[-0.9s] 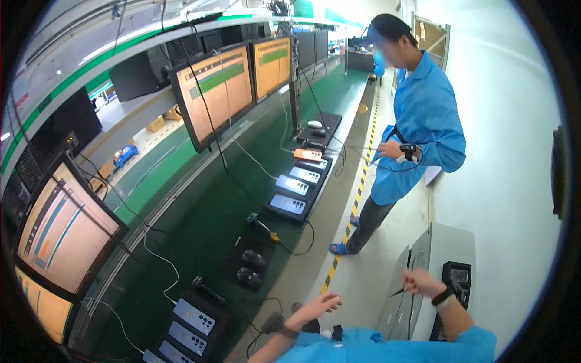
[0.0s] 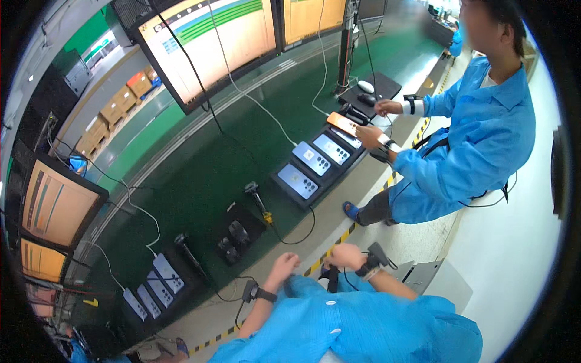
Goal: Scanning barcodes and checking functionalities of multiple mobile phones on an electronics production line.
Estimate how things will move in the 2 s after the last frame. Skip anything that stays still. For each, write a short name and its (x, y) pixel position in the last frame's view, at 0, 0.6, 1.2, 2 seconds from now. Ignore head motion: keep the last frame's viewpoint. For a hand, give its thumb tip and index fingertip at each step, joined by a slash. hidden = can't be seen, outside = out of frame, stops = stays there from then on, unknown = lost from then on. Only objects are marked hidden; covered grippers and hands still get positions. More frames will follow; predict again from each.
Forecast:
black handheld barcode scanner: (256, 198) (255, 195) (259, 186) (321, 152)
white USB cable: (247, 96) (247, 96) (249, 97) (269, 101)
left hand: (296, 257)/(298, 257) (264, 218)/(255, 217) (271, 201)/(267, 203) (332, 165)/(331, 168)
right hand: (325, 262)/(337, 260) (297, 164)/(302, 159) (301, 148)/(307, 150) (330, 150)/(325, 138)

